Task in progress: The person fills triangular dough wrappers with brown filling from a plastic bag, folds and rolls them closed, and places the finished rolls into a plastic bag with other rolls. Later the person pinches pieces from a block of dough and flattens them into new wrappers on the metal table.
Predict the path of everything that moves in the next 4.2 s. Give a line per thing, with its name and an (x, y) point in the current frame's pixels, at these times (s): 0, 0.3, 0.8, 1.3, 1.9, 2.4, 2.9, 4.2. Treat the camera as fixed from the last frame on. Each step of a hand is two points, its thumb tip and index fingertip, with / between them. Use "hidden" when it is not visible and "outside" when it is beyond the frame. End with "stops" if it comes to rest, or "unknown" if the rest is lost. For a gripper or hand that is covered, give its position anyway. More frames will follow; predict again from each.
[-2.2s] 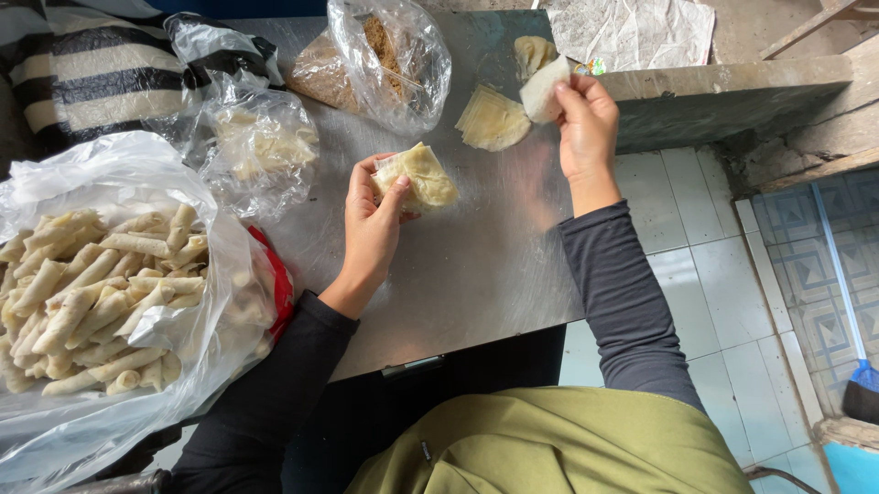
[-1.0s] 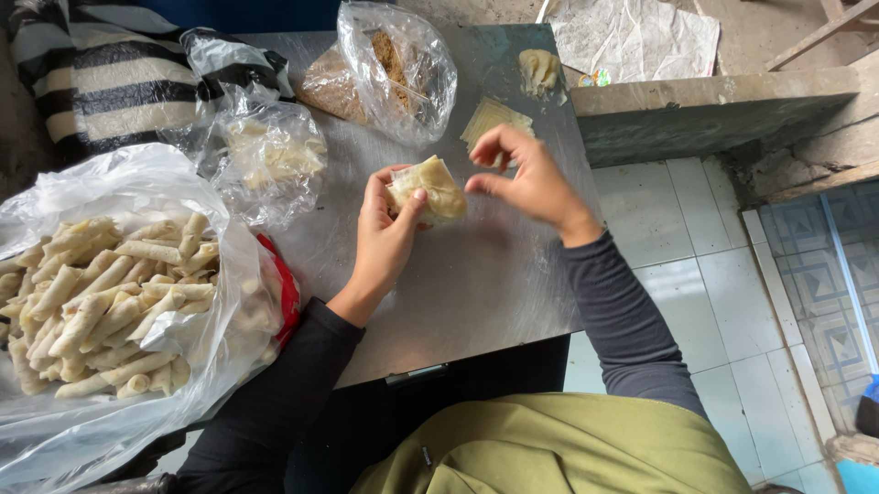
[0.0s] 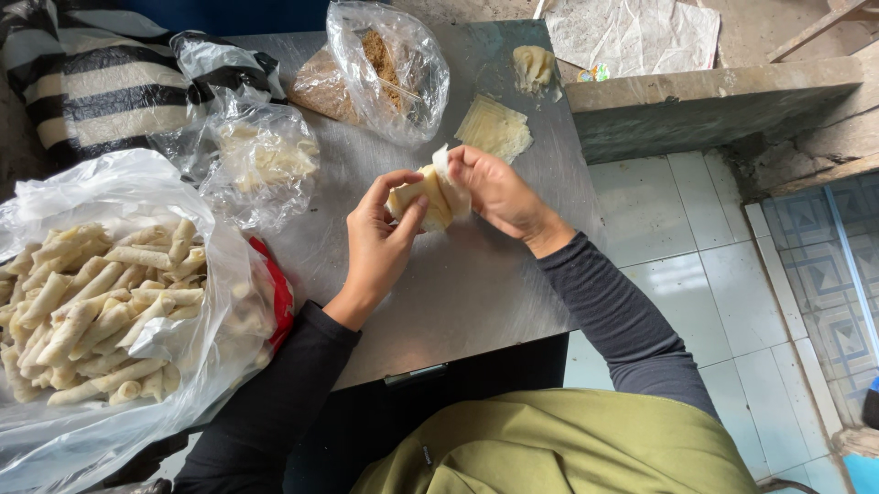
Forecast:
thin pale dough wrapper: (450, 181) (470, 153) (490, 138) (493, 132) (493, 132) (493, 132) hidden hidden
thin pale dough wrapper: hidden hidden hidden hidden (430, 190) (429, 190) (500, 141) (492, 146)
left hand: (423, 197)/(418, 178) (420, 195)/(413, 175) (417, 193)/(409, 173) (415, 190)/(408, 168) (434, 208)/(414, 161) (433, 203)/(412, 172) stops
right hand: (457, 166)/(443, 167) (484, 142)/(474, 136) (507, 148)/(496, 145) (480, 165)/(483, 146) (451, 203)/(448, 192) (448, 188)/(437, 183) (517, 123)/(514, 120) (499, 174)/(504, 163)

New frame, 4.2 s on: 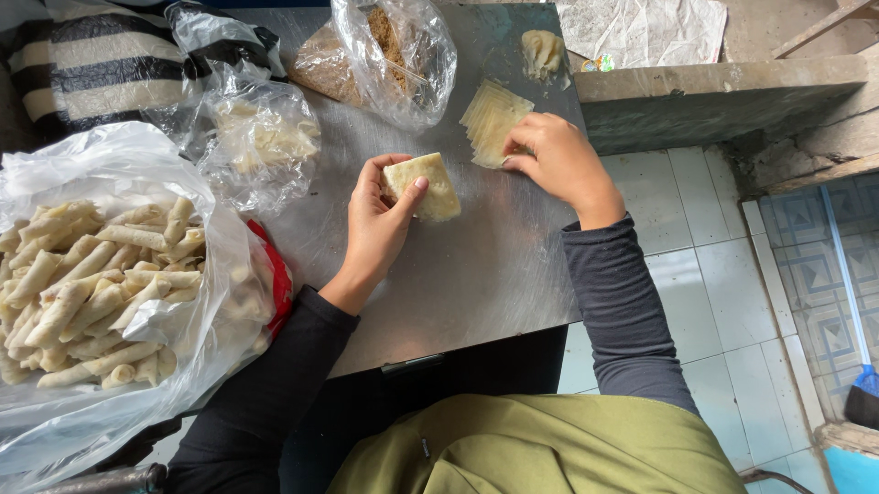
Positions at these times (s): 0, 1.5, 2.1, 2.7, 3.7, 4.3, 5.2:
stack of pale dough wrappers: (423, 187) (422, 170) (417, 185) (408, 175) (421, 169) (426, 181) (418, 176)
thin pale dough wrapper: hidden (432, 182) (436, 176) (543, 96) (507, 126) (507, 126) hidden
thin pale dough wrapper: hidden hidden hidden hidden (432, 178) (448, 175) (508, 130)
left hand: (424, 179)/(410, 161) (437, 192)/(417, 153) (423, 184)/(408, 154) (398, 167)/(388, 155) (439, 192)/(420, 151) (434, 190)/(421, 157) (436, 191)/(408, 148)
right hand: (503, 162)/(509, 151) (447, 187)/(445, 181) (448, 168)/(442, 168) (534, 98)/(532, 91) (443, 206)/(449, 182) (458, 172)/(449, 172) (446, 181)/(437, 177)

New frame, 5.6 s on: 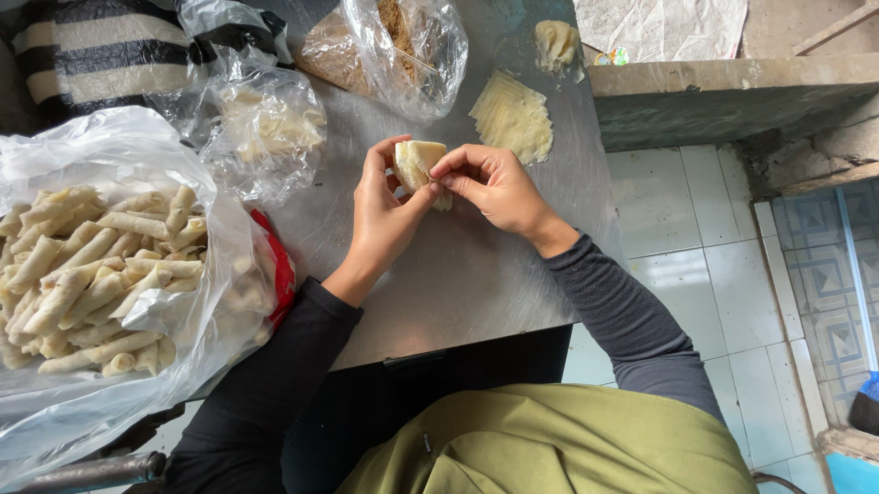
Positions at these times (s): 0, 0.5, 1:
left hand: (438, 183)/(406, 137) (422, 184)/(406, 139) (418, 172)/(407, 144)
right hand: (445, 179)/(435, 174) (450, 165)/(440, 155) (448, 166)/(437, 161)

